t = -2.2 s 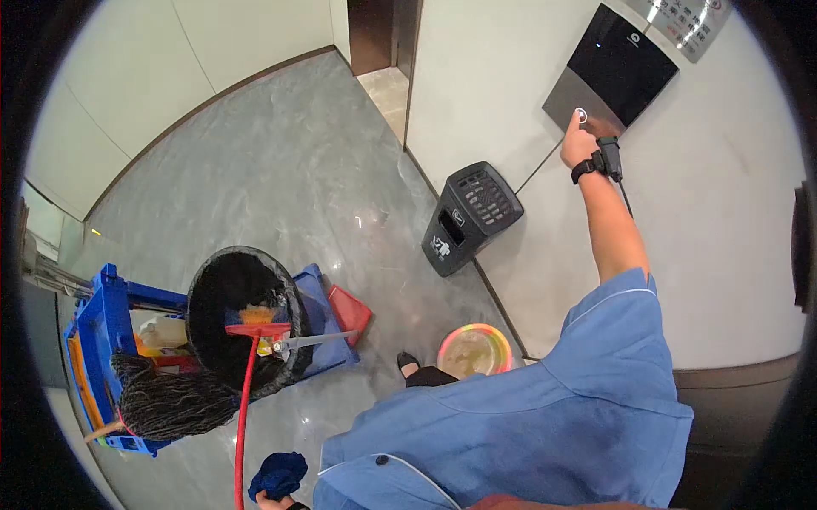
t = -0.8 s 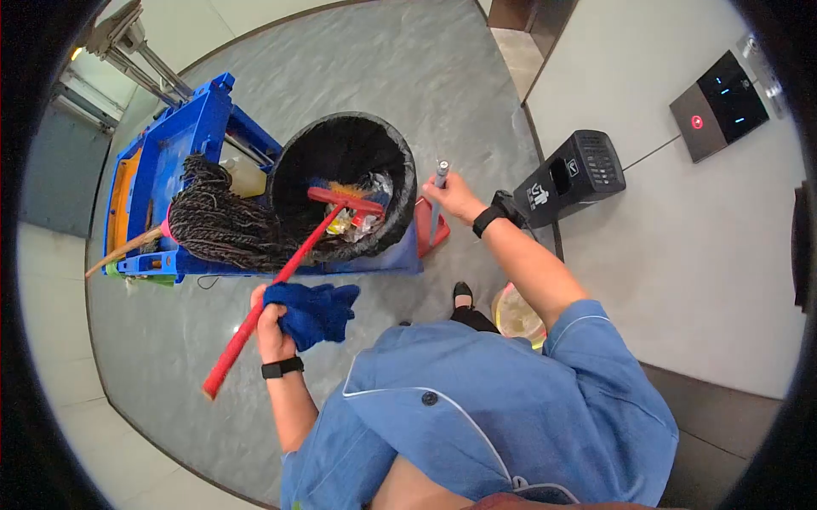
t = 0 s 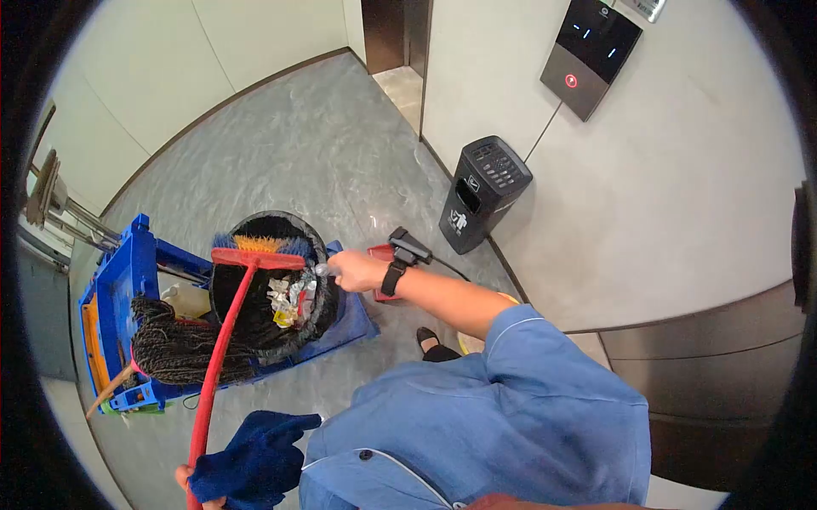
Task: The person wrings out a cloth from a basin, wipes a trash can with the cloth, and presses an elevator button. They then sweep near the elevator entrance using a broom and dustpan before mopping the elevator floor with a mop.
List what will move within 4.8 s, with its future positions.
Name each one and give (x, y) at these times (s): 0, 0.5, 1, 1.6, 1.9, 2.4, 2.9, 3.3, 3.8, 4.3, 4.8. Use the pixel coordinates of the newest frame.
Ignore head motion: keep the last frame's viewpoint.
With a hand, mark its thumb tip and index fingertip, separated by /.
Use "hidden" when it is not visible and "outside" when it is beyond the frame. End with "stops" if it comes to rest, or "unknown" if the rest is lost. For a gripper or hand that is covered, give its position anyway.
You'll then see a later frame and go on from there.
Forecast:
red broom with blue and orange bristles: (225, 334) (218, 348) (200, 360) (259, 168) (272, 105) (277, 65) (304, 39) (335, 24) (366, 13) (383, 16) (390, 25)
red dustpan with long gray handle: (384, 274) (398, 285) (393, 288) (372, 183) (362, 155) (360, 132) (362, 102) (393, 77) (423, 77) (427, 69) (421, 70)
dark blue cloth: (253, 460) (254, 495) (248, 506) (265, 193) (289, 88) (290, 36) (317, 19) outside outside outside outside
left hand: (202, 494)/(183, 468) outside outside (213, 193)/(192, 178) (257, 78)/(240, 77) (279, 33)/(271, 31) (305, 13)/(301, 11) outside outside outside outside
right hand: (339, 280)/(336, 273) (371, 270)/(375, 263) (377, 255)/(382, 252) (375, 100)/(382, 104) (366, 61)/(372, 64) (356, 35)/(359, 37) (364, 16)/(366, 18) outside outside outside outside

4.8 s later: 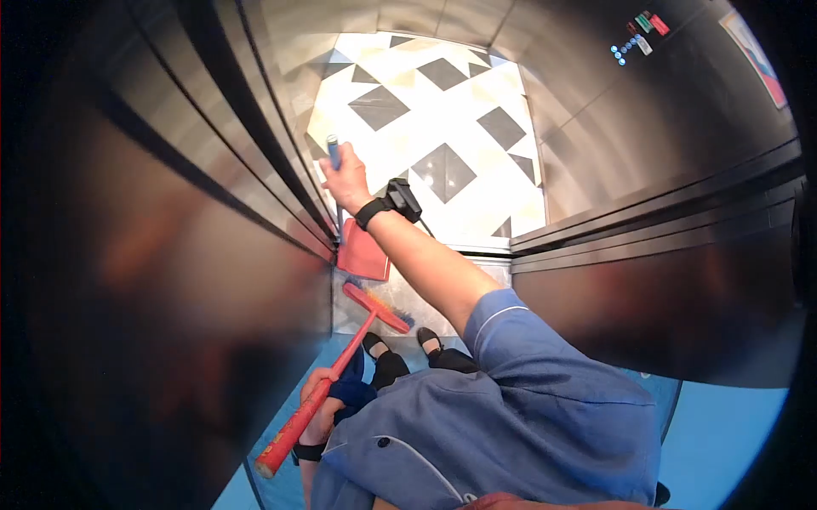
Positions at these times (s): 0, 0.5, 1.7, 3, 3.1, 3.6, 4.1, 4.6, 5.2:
red broom with blue and orange bristles: (347, 354) (330, 333) (551, 315) (545, 330) (541, 338) (546, 378) (561, 412) (521, 413) (507, 383)
dark blue cloth: (351, 389) (329, 373) (483, 342) (457, 361) (456, 356) (456, 351) (447, 344) (440, 339) (419, 328)
left hand: (343, 405)/(338, 382) (318, 385)/(315, 363) (465, 344)/(484, 321) (451, 359)/(461, 341) (450, 356)/(461, 338) (449, 349)/(462, 335) (440, 342)/(455, 328) (433, 337)/(447, 324) (412, 326)/(426, 311)
right hand: (323, 160)/(334, 154) (319, 210)/(326, 190) (547, 317)/(547, 309) (571, 360)/(569, 359) (569, 371)/(567, 371) (579, 409)/(578, 408) (581, 432)/(581, 430) (508, 430)/(507, 426) (501, 402)/(501, 405)

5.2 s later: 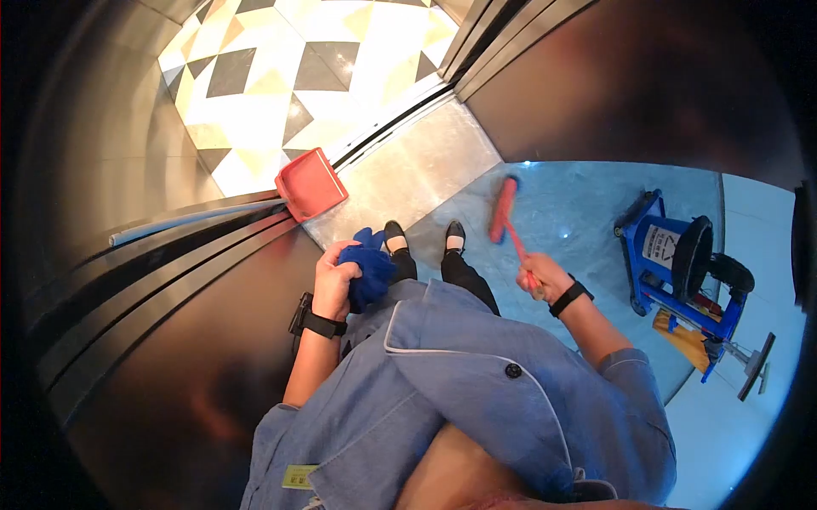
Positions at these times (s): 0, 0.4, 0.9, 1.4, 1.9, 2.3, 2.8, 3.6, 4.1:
red broom with blue and orange bristles: (516, 240) (478, 179) (457, 129) (462, 137) (441, 129) (443, 155) (576, 257) (631, 181) (632, 150)
dark blue cloth: (368, 268) (371, 269) (372, 273) (372, 272) (373, 272) (373, 272) (373, 228) (443, 228) (457, 211)
left hand: (359, 272)/(362, 244) (347, 280)/(348, 252) (346, 286)/(347, 259) (343, 287)/(342, 261) (342, 287)/(342, 262) (343, 285)/(342, 260) (414, 244)/(420, 227) (603, 246)/(598, 235) (628, 224)/(624, 214)
right hand: (522, 264)/(522, 268) (489, 189)/(489, 191) (492, 164)/(485, 154) (488, 213)/(480, 186) (490, 234)/(485, 196) (505, 252)/(496, 216) (628, 310)/(624, 305) (685, 159)/(686, 163) (690, 163)/(680, 168)

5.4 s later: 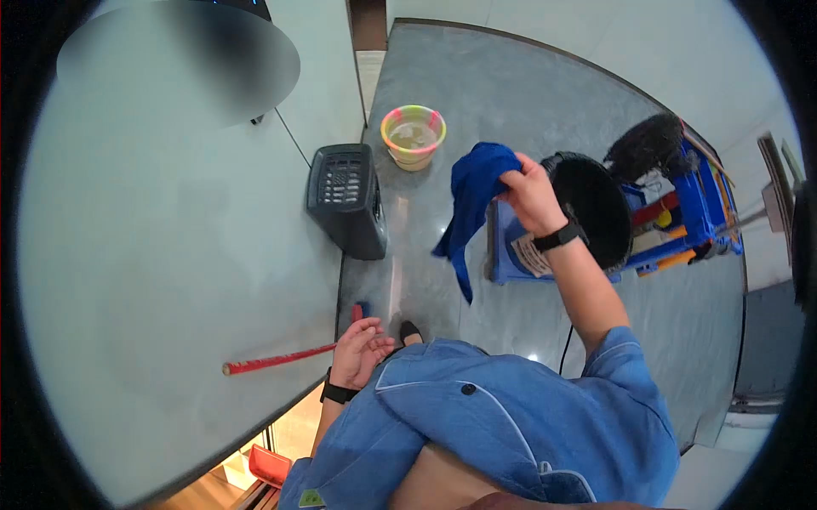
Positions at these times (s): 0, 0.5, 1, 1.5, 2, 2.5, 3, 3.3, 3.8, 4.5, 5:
dark blue cloth: (474, 198) (437, 100) (409, 135) (409, 135) (409, 135) (409, 135) (409, 135) (409, 135) (409, 135) hidden hidden
string mop with pink cap and wooden handle: (666, 134) (666, 134) (666, 134) (666, 134) (666, 134) (666, 134) (666, 135) (655, 132) (646, 118) (581, 271) (391, 489)
left hand: (370, 329)/(376, 320) (341, 259)/(344, 255) (389, 207)/(392, 208) (496, 233)/(499, 233) (604, 251)/(601, 249) (545, 283)/(542, 284) (508, 352)/(508, 352) (524, 350)/(522, 350) (517, 379)/(512, 379) (507, 482)/(506, 478) outside
right hand: (500, 172)/(492, 157) (443, 47)/(444, 45) (450, 152)/(447, 155) (594, 303)/(591, 305) (737, 231)/(731, 224) (714, 149)/(710, 148) (695, 143)/(691, 144) (690, 134)/(688, 136) (690, 72)/(686, 74) (723, 264)/(705, 265) outside

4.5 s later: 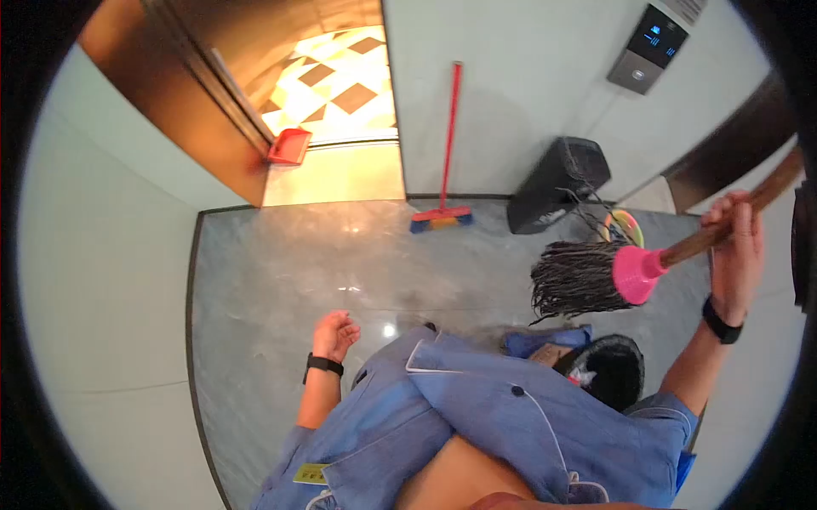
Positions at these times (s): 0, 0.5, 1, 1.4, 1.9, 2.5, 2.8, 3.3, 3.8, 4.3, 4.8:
string mop with pink cap and wooden handle: (638, 273) (356, 174) (289, 113) (302, 77) (288, 40) (269, 30) (273, 17) (259, 31) (259, 29) (294, 9) outside
left hand: (342, 315)/(345, 315) (228, 284)/(233, 280) (186, 181)/(192, 179) (202, 109)/(207, 108) (233, 46)/(236, 45) (266, 27)/(268, 28) (298, 18)/(294, 16) (289, 7)/(288, 9) (286, 26)/(283, 27) outside outside
right hand: (743, 210)/(732, 193) (322, 105)/(322, 95) (277, 68)/(278, 60) (292, 42)/(293, 37) (274, 20)/(274, 17) (282, 5)/(283, 3) outside outside outside outside outside

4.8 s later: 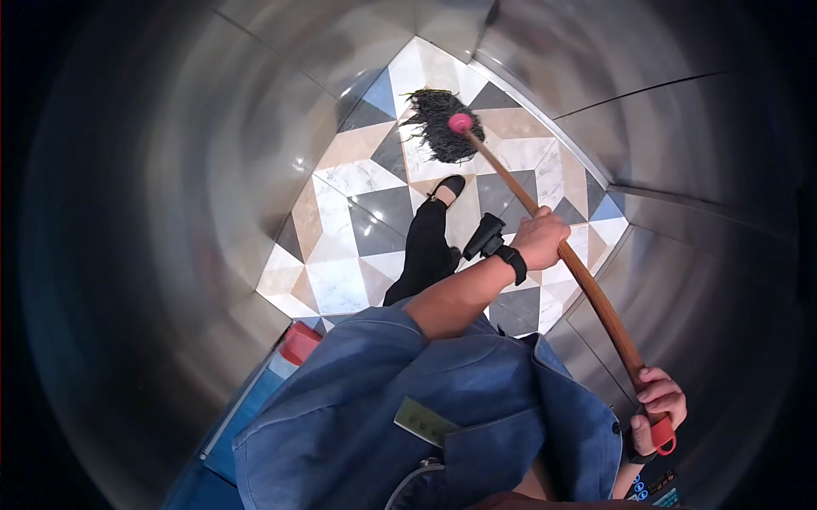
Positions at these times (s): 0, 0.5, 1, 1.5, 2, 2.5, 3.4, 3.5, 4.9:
string mop with pink cap and wooden handle: (460, 124) (431, 30) (554, 12) (652, 158) (654, 223) (605, 195) (686, 337) (685, 350) (505, 509)
left hand: (556, 248)/(556, 244) (510, 132)/(497, 134) (565, 130)/(558, 122) (604, 267)/(604, 263) (589, 321)/(591, 324) (535, 255)/(533, 246) (620, 350)/(626, 347) (626, 354)/(632, 350) (458, 481)/(465, 482)
right hand: (633, 423)/(653, 406) (681, 177)/(690, 165) (687, 202)/(695, 198) (659, 382)/(661, 385) (615, 451)/(618, 452) (620, 381)/(630, 379) (639, 446)/(644, 448) (636, 442)/(641, 443) outside

